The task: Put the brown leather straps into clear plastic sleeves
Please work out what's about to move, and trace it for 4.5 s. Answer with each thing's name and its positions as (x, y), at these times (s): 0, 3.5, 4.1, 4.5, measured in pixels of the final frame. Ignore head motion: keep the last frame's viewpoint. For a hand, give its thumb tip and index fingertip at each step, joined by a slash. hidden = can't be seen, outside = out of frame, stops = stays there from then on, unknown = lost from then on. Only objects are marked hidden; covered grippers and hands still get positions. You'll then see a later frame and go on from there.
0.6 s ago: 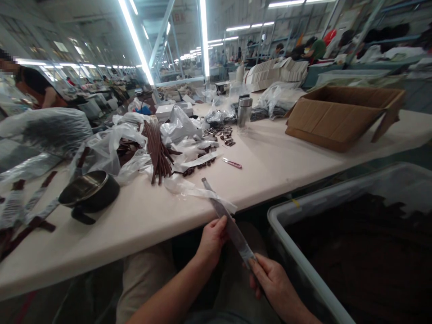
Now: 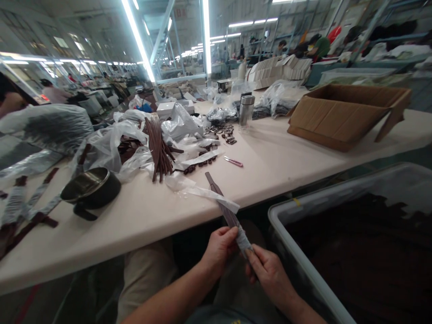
brown leather strap: (231, 219) (247, 203) (257, 224) (266, 233)
clear plastic sleeve: (244, 241) (271, 217) (283, 243) (285, 239)
right hand: (244, 250)/(246, 266) (314, 241)/(303, 233) (318, 271)/(319, 286) (306, 238)/(300, 229)

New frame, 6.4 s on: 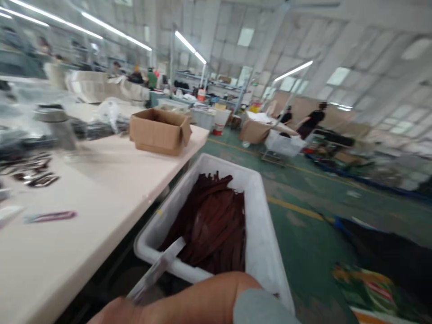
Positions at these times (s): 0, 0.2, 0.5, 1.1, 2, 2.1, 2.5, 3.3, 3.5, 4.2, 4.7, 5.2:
brown leather strap: hidden hidden hidden (146, 277) (150, 270) (147, 273) (127, 292) (136, 292) (134, 292) (103, 315) outside outside
clear plastic sleeve: hidden hidden hidden (164, 259) (167, 255) (164, 260) (154, 275) (159, 273) (160, 269) (155, 271) (167, 278) (164, 270)

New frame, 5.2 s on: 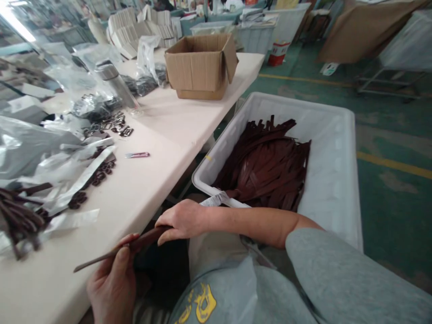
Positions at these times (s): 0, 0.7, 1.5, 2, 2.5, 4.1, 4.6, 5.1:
brown leather strap: (154, 234) (178, 223) hidden hidden hidden hidden hidden hidden
clear plastic sleeve: (213, 202) (221, 206) outside hidden hidden hidden hidden hidden
clear plastic sleeve: hidden hidden hidden hidden hidden hidden (134, 269) (165, 208)
left hand: (128, 245)/(130, 240) (148, 239)/(151, 228) unknown
right hand: (157, 245)/(159, 231) (159, 239)/(164, 242) unknown

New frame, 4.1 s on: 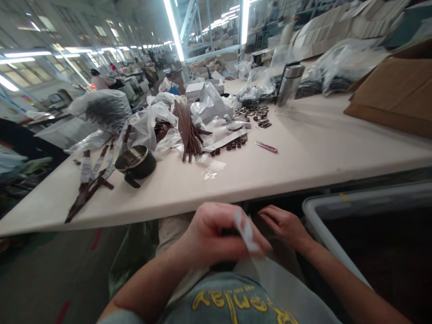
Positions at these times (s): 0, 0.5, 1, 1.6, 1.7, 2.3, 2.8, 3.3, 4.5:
clear plastic sleeve: hidden (242, 225) (281, 207) (270, 205) (268, 203) (262, 219) (251, 225) (255, 233) (251, 242)
right hand: (262, 215)/(257, 216) (249, 236)/(244, 221) (280, 201)/(273, 205) (287, 190)/(282, 198) (262, 209)/(260, 216) (257, 232)/(246, 227) (249, 230)/(255, 237) (258, 214)/(263, 219) (255, 217)/(260, 225)

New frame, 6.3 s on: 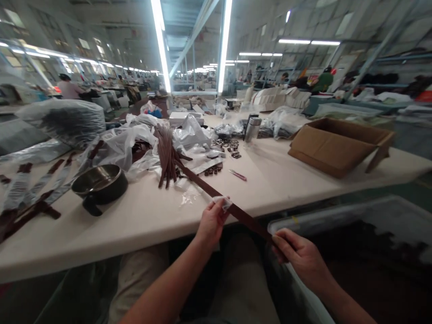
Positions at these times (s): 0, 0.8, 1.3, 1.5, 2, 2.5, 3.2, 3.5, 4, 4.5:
clear plastic sleeve: (223, 203) (241, 246) (210, 247) (213, 252) (206, 252) (204, 249) (205, 250) (198, 246) (204, 246) (207, 254)
brown leather strap: (229, 207) (275, 261) (254, 262) (255, 260) (264, 261) (261, 261) (262, 264) (262, 269) stops
left hand: (224, 199)/(225, 199) (249, 245)/(242, 242) (215, 246)/(212, 245) (217, 249)/(213, 248) (210, 249)/(209, 250) (209, 248)/(211, 249) (209, 248)/(211, 251) (205, 241)/(203, 246) (208, 243)/(207, 249) (217, 254)/(214, 257)
right hand: (272, 236)/(274, 248) (306, 265)/(298, 256) (260, 265)/(264, 277) (249, 263)/(244, 256) (219, 257)/(218, 250) (219, 256)/(220, 249) (221, 256)/(225, 261) (219, 261)/(224, 270) (219, 261)/(225, 268) (220, 260)/(226, 266)

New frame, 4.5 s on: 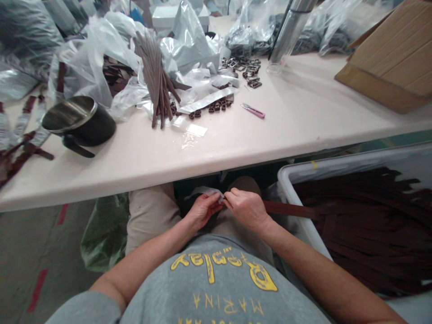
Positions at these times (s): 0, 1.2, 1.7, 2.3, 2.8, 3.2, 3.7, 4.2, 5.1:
clear plastic sleeve: (211, 193) (199, 186) (212, 193) (213, 193) (242, 198) (273, 223) (221, 201) (241, 217) hidden
brown leather strap: (267, 207) (232, 190) (225, 197) (226, 197) (242, 198) (266, 219) (225, 203) (222, 199) (226, 202)
left hand: (221, 193)/(218, 196) (208, 184)/(207, 186) (225, 197)/(225, 198) (227, 199)/(226, 200) (195, 180)/(200, 184) (243, 208)/(244, 213) (248, 213)/(244, 217) unknown
right hand: (224, 199)/(229, 203) (247, 196)/(247, 194) (232, 199)/(235, 203) (229, 196)/(223, 192) (282, 209)/(279, 217) (326, 209)/(313, 207) (248, 213)/(254, 224) (209, 193)/(205, 195) (223, 206)/(218, 198)

